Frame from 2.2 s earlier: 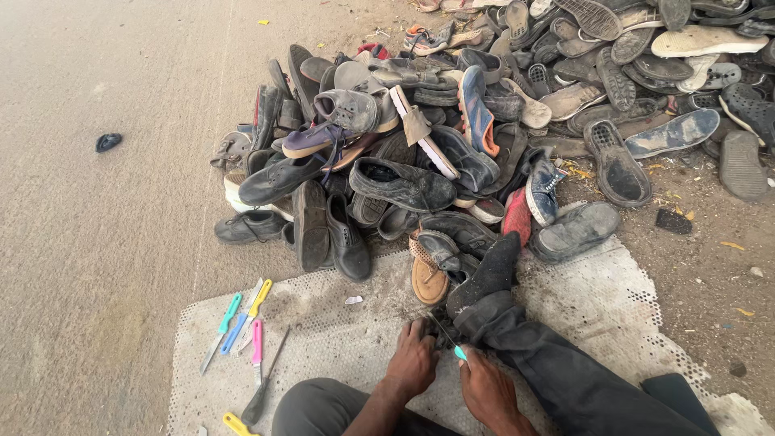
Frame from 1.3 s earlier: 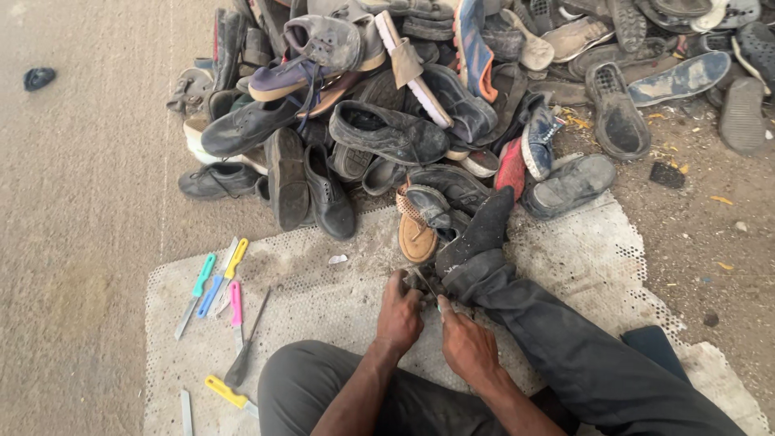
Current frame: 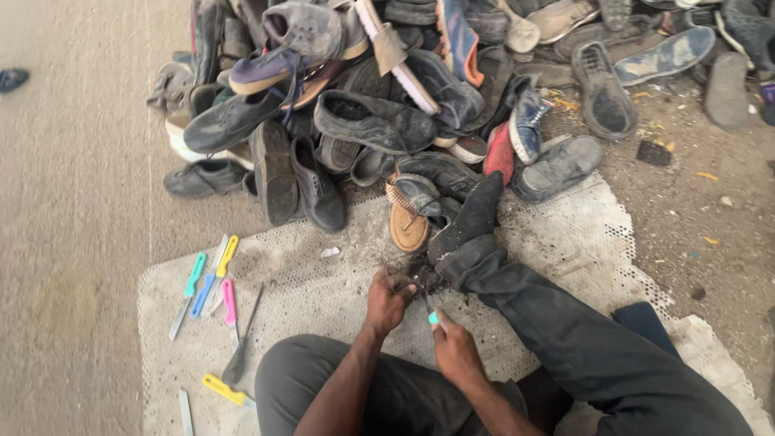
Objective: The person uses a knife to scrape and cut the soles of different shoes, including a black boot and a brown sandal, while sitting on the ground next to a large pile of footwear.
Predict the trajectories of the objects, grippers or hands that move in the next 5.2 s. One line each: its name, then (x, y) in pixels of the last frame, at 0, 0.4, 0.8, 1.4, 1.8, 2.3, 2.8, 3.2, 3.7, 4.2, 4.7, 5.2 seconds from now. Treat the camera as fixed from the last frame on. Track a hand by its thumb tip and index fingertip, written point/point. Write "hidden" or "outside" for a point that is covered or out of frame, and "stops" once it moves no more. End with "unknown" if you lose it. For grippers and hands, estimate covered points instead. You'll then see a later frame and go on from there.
knife with teal handle: (431, 312) (425, 332) (421, 346) (427, 358) (434, 356) (456, 354) (454, 368) (456, 367) (467, 361) (464, 314) (458, 317) (437, 338)
small dusty dark shoe: (413, 271) (417, 281) (423, 285) (430, 302) (433, 299) (453, 309) (459, 308) (457, 312) (426, 293) (414, 280) stops
left hand: (413, 291)/(411, 287) (414, 296)/(415, 293) (420, 298)/(421, 297) (433, 308)/(435, 305) (431, 334)/(430, 317) (475, 307)/(460, 313) (460, 286)/(461, 289) (468, 310)/(470, 311) (451, 334)/(455, 327) (454, 294)/(450, 284) (451, 296)/(449, 288) (445, 286)/(441, 282)
right hand: (435, 335)/(437, 314) (429, 345)/(429, 327) (421, 351)/(426, 335) (421, 365)/(429, 341) (434, 369)/(431, 352) (454, 366)/(458, 357) (449, 377)/(458, 363) (455, 375)/(461, 360) (468, 381)/(472, 365) (464, 326)/(468, 311) (456, 330)/(454, 320) (433, 347)/(437, 336)

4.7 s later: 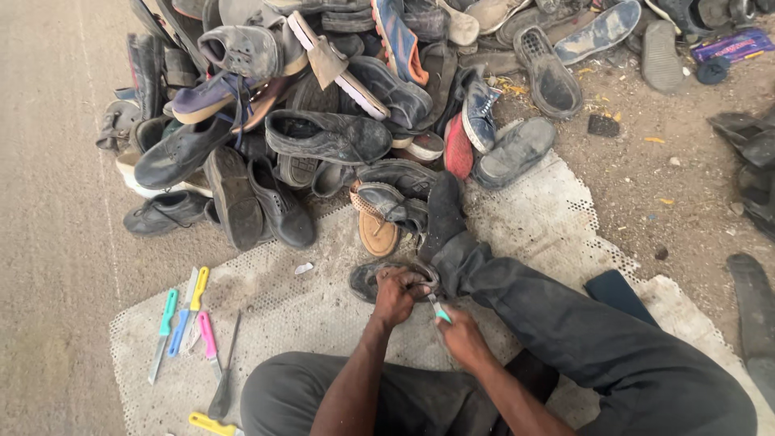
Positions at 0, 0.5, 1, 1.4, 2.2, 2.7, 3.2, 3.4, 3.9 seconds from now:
knife with teal handle: (438, 309) (421, 333) (420, 336) (434, 323) (414, 345) (438, 346) (443, 351) (439, 349) (431, 370)
small dusty dark shoe: (392, 279) (393, 278) (398, 279) (394, 285) (397, 273) (409, 280) (410, 293) (412, 289) (416, 295)
left hand: (428, 289)/(426, 282) (420, 281)/(416, 277) (414, 272)/(413, 273) (417, 285)/(400, 270) (407, 278)/(408, 275) (430, 294)/(419, 291) (428, 286)/(425, 285) (424, 281)/(423, 281) (409, 266)/(415, 270)
right hand: (438, 322)/(435, 313) (418, 342)/(421, 331) (416, 341)/(417, 336) (432, 330)/(432, 313) (419, 369)/(419, 353) (435, 356)/(439, 337) (444, 373)/(448, 357) (436, 368)/(441, 349) (429, 388)/(435, 372)

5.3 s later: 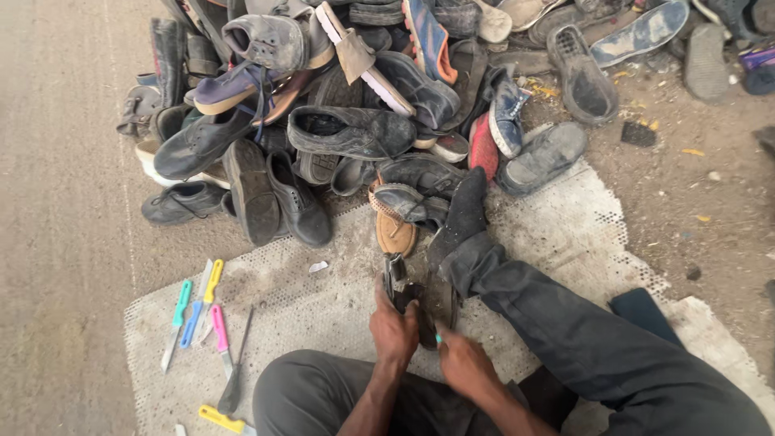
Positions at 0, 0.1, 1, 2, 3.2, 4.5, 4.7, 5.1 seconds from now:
knife with teal handle: (438, 335) (432, 322) (471, 330) (469, 326) (443, 340) (652, 129) (503, 149) (420, 190)
small dusty dark shoe: (409, 297) (405, 292) (414, 278) (421, 269) (340, 268) hidden hidden hidden
dark brown shoe sole: hidden hidden (440, 313) (440, 313) (440, 313) (578, 78) hidden hidden
left hand: (412, 304)/(376, 274) (412, 303)/(376, 276) (409, 299)/(394, 280) (450, 323)/(421, 285) (370, 288)/(359, 277) (373, 288)/(379, 289) (393, 284)/(391, 287) (394, 280)/(393, 278)
right hand: (439, 342)/(435, 320) (437, 339)/(430, 322) (478, 350)/(478, 320) (479, 331)/(465, 317) (449, 358)/(443, 331) (574, 182)/(590, 172) (480, 174)/(506, 154) (401, 215)/(415, 212)

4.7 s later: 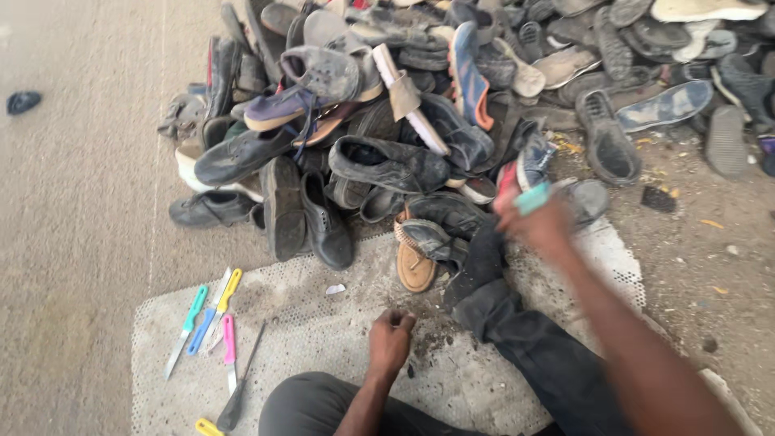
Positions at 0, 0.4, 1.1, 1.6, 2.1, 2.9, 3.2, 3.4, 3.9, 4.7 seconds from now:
knife with teal handle: (530, 199) (447, 226) (449, 278) (706, 365) (527, 387) (441, 337) (447, 347) (448, 353) (438, 361) (452, 377)
small black lace-up shoe: (434, 240) (429, 241) (422, 306) (429, 307) (428, 319) (436, 315) (437, 315) (435, 314) (439, 311) (459, 322)
black shoe scrap strip: hidden hidden (374, 302) (624, 335) hidden hidden hidden hidden hidden hidden
left hand: (411, 315)/(407, 317) (414, 311)/(412, 309) (364, 299)/(371, 299) (419, 319)/(418, 309) (411, 348)/(410, 347) (421, 346)/(425, 341) (421, 341)/(424, 341) (425, 336)/(422, 330) (428, 337)/(423, 333) (454, 347)/(451, 351)
right hand: (507, 219)/(532, 203) (427, 248)/(439, 247) (429, 296)/(439, 306) (564, 350)/(558, 347) (531, 409)/(518, 414) (455, 357)/(454, 341) (457, 364)/(460, 350) (454, 371)/(455, 359) (441, 373)/(443, 381) (450, 392)/(453, 392)

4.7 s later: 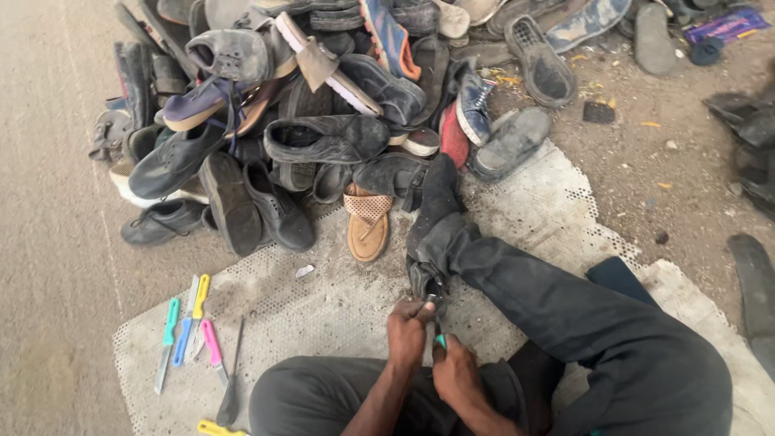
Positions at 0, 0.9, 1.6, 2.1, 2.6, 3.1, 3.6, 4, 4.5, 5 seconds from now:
knife with teal handle: (438, 334) (445, 340) (441, 326) (439, 332) (450, 310) (441, 298) (427, 312) (422, 327) (440, 303) (439, 331)
small black lace-up shoe: (426, 281) (441, 296) (447, 291) (447, 296) (416, 289) (412, 288) (407, 284) (406, 283) (410, 289) (419, 283)
left hand: (432, 306)/(430, 310) (426, 318)/(436, 297) (449, 295)/(447, 289) (426, 303)/(444, 294) (438, 287)/(437, 280) (425, 296)/(417, 291) (419, 283)/(416, 287) (406, 274)/(404, 284) (428, 290)/(423, 288) (429, 285)/(428, 281)
right hand: (438, 348)/(443, 348) (443, 353)/(436, 360) (435, 332)/(431, 340) (432, 341)/(424, 348) (447, 318)/(447, 325) (447, 301)/(451, 300) (426, 323)/(426, 339) (418, 335)/(424, 331) (443, 311)/(448, 319) (437, 345)/(437, 358)

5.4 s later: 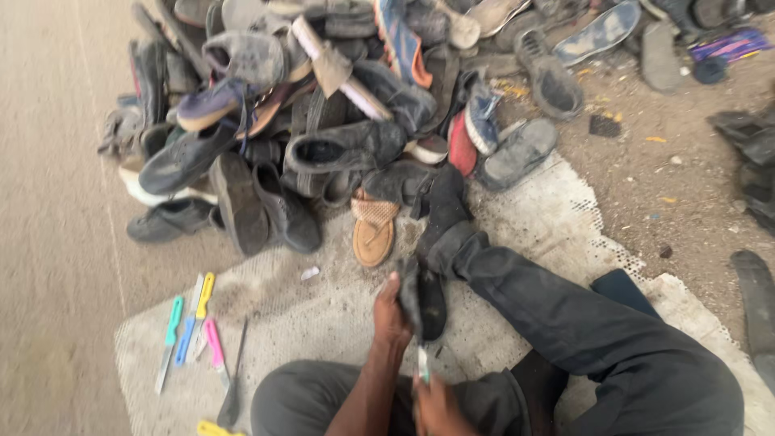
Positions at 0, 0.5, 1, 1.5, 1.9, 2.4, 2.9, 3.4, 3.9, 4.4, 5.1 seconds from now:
knife with teal handle: (423, 362) (447, 298) (428, 308) (431, 319) (424, 292) (415, 300) (468, 309) (462, 307) (461, 324) (445, 327) (447, 311)
small black lace-up shoe: (418, 298) (400, 301) (395, 297) (396, 300) (394, 292) (392, 304) (377, 286) (403, 287) (407, 288) (335, 283) hidden
left hand: (400, 273)/(407, 272) (406, 285)/(389, 280) (401, 285)/(390, 285) (399, 290)/(386, 286) (412, 294)/(396, 291) (401, 308)/(390, 301) (388, 304)/(370, 286) (436, 309)/(410, 278) (441, 315)/(410, 277) (352, 299)/(345, 279) (419, 309)/(412, 309)
right hand: (416, 375)/(416, 381) (460, 315)/(450, 294) (437, 327)/(431, 304) (442, 341)/(434, 314) (434, 306)/(425, 285) (439, 324)/(428, 302) (471, 327)/(470, 310) (472, 334)/(471, 309) (465, 326)/(454, 311) (453, 342)/(449, 320) (440, 324)/(448, 324)

